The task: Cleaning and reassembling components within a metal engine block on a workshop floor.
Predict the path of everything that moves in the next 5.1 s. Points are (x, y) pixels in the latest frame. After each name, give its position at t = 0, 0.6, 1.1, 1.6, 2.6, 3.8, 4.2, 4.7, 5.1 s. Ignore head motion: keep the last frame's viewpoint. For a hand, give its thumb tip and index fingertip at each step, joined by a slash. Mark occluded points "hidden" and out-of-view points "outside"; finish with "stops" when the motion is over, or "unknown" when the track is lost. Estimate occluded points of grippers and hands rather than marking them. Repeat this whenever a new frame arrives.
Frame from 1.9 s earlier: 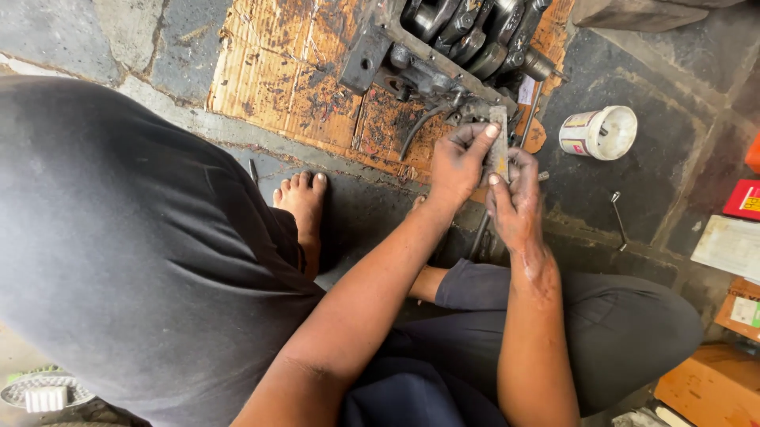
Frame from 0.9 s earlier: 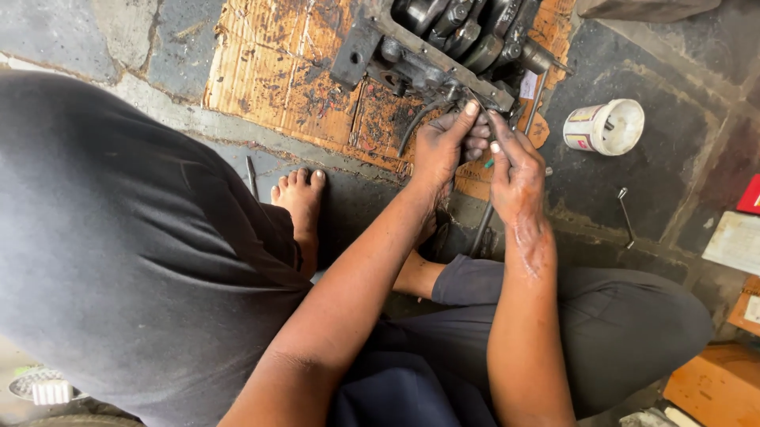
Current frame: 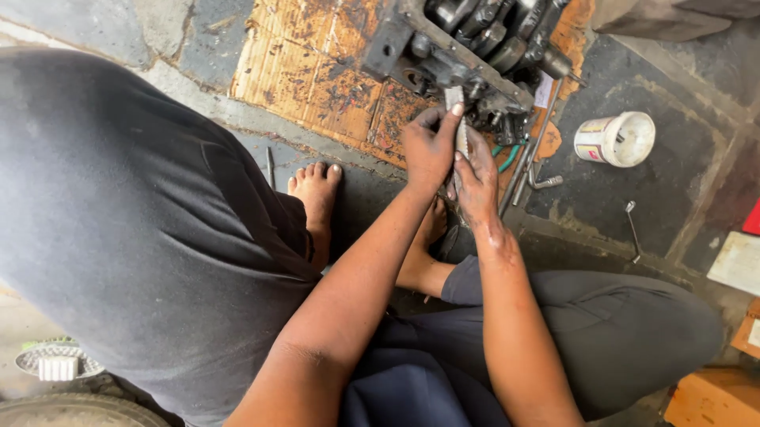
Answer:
flat metal scraper blade: (460, 125) (458, 130) (470, 130) (438, 118) (443, 114) (452, 94) (441, 84) (431, 100) (437, 113)
left hand: (458, 105)/(458, 120) (459, 96)/(448, 111) (471, 97)/(463, 118) (436, 77)/(430, 101) (444, 74)/(430, 99) (443, 80)/(453, 98) (434, 79)/(448, 94) (432, 82)/(429, 92) (440, 78)/(429, 87)
right hand: (456, 155)/(460, 126) (455, 145)/(452, 118) (468, 151)/(463, 116) (444, 141)/(436, 102) (449, 130)/(438, 98) (464, 131)/(462, 91) (465, 131)/(457, 90) (434, 132)/(440, 99) (431, 132)/(438, 97)

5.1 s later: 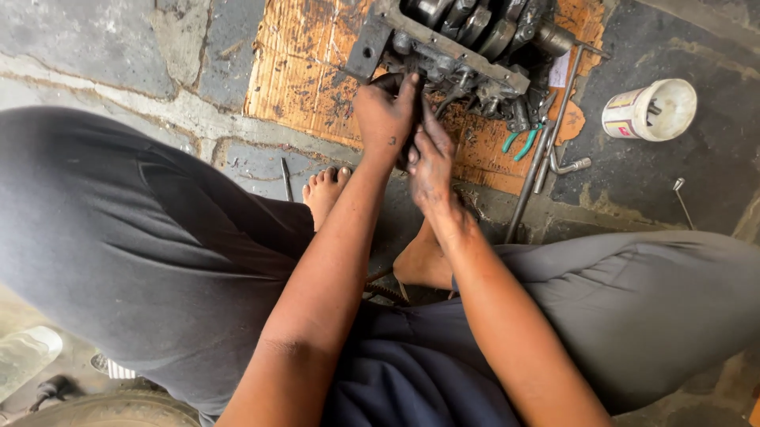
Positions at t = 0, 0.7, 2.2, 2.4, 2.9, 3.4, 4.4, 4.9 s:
flat metal scraper blade: (418, 107) (415, 94) (427, 106) (424, 108) (420, 108) (420, 114) (415, 108) (404, 97)
right hand: (416, 126)/(419, 92) (417, 130)/(420, 90) (429, 126)/(428, 99) (426, 127)/(426, 100) (421, 135)/(418, 112) (421, 134)/(419, 107) (421, 127)/(418, 99) (407, 123)/(393, 117)

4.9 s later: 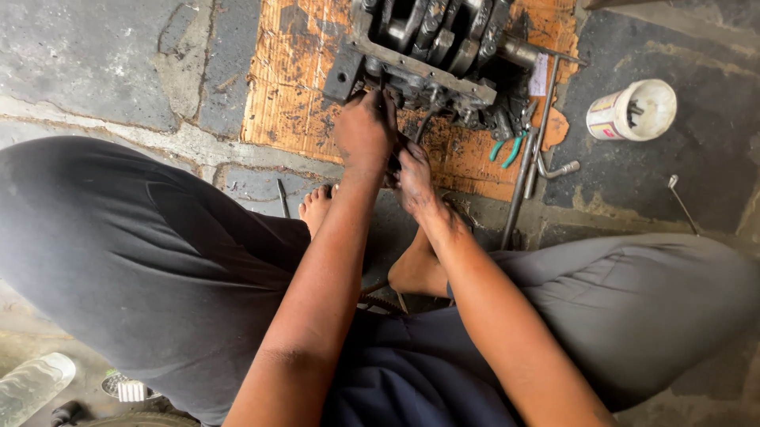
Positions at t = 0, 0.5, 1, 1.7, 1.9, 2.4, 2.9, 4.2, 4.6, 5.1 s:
flat metal scraper blade: (392, 119) (401, 125) (407, 134) (400, 134) (411, 136) (404, 135) (402, 145) (452, 159) (462, 151) (447, 171)
left hand: (388, 94)/(381, 99) (395, 92)/(392, 97) (401, 96)/(393, 104) (397, 97)/(389, 104) (405, 103)/(396, 104) (402, 104)/(395, 106) (418, 136)/(385, 154) (405, 217)/(394, 180) (434, 232)/(416, 177) (445, 241)/(431, 189)
right hand: (397, 142)/(385, 137) (404, 146)/(393, 133) (407, 146)/(397, 137) (408, 149)/(398, 135) (410, 152)/(398, 139) (409, 152)/(389, 138) (412, 167)/(395, 171) (429, 175)/(426, 167) (475, 158)/(456, 139) (444, 182)/(425, 176)

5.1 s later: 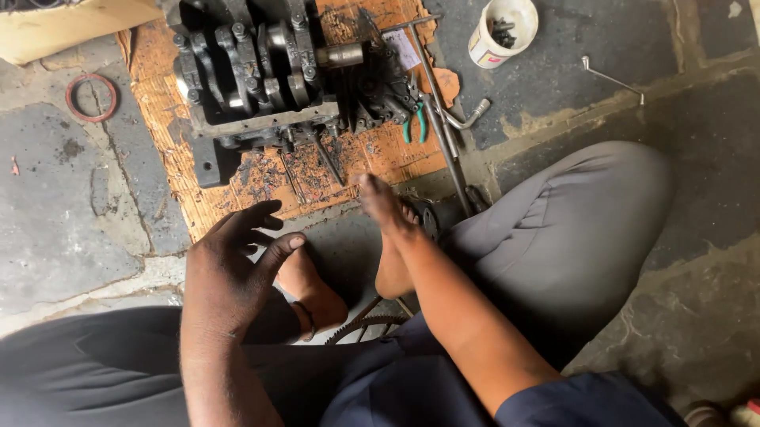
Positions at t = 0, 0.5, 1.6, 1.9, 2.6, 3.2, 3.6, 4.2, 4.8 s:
flat metal scraper blade: (363, 164) (358, 165) (354, 137) (350, 139) (361, 132) (362, 131) (395, 91) (318, 173) (307, 168)
left hand: (304, 241)/(276, 205) (320, 234)/(290, 198) (330, 238)/(302, 201) (332, 237)/(302, 202) (332, 239)/(303, 203) (352, 257)/(327, 213) (379, 299)/(359, 248) (362, 291)/(344, 239) (297, 176)/(290, 177)
right hand: (363, 175)/(351, 178) (361, 178)/(359, 175) (355, 151)/(354, 149) (353, 153)/(350, 146) (360, 151)/(356, 144) (368, 142)/(368, 140) (395, 117)/(396, 102) (327, 185)/(319, 181) (333, 181)/(328, 169)

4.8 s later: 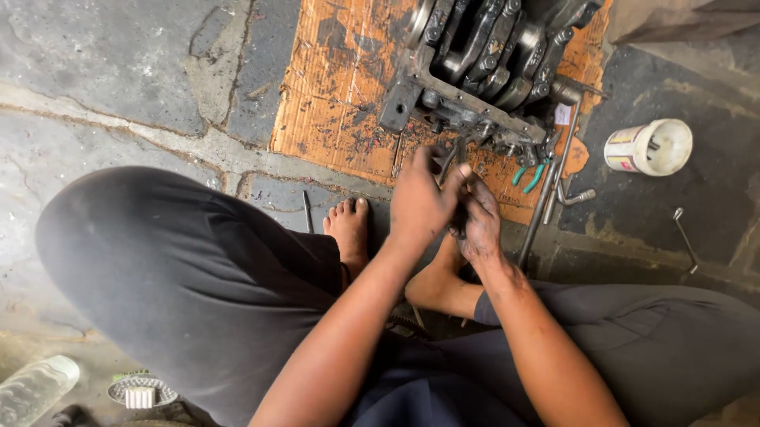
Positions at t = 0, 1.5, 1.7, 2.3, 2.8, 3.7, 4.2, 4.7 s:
flat metal scraper blade: (460, 164) (463, 158) (467, 155) (461, 154) (462, 149) (463, 153) (461, 156) (466, 146)
left hand: (469, 174)/(446, 165) (454, 145)/(459, 141) (459, 145)/(464, 139) (454, 142)/(463, 145) (455, 145)/(465, 151) (455, 145)/(466, 148) (454, 148)/(466, 143) (459, 133)/(461, 149)
right hand: (465, 188)/(460, 171) (472, 170)/(464, 147) (473, 170)/(466, 148) (472, 169)/(465, 148) (477, 172)/(467, 151) (469, 173)/(461, 147) (461, 176)/(462, 139) (471, 167)/(468, 127)

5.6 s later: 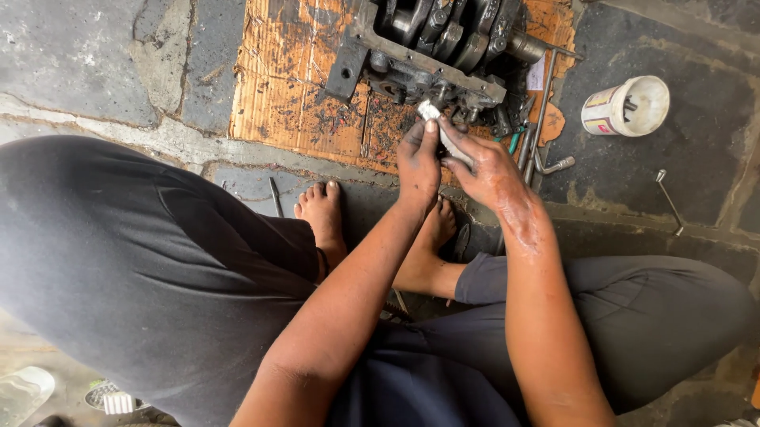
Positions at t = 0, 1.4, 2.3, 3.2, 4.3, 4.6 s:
flat metal scraper blade: (445, 130) (457, 130) (451, 128) (438, 132) (455, 118) (465, 115)
left hand: (430, 119)/(449, 124) (438, 111)/(453, 119) (436, 110)/(449, 122) (424, 113)/(440, 125) (443, 102)/(460, 123) (449, 100)/(466, 119)
right hand: (444, 166)/(437, 125) (449, 152)/(459, 116) (452, 150)/(460, 120) (445, 162)/(451, 139) (462, 154)/(468, 127) (476, 147)/(475, 121)

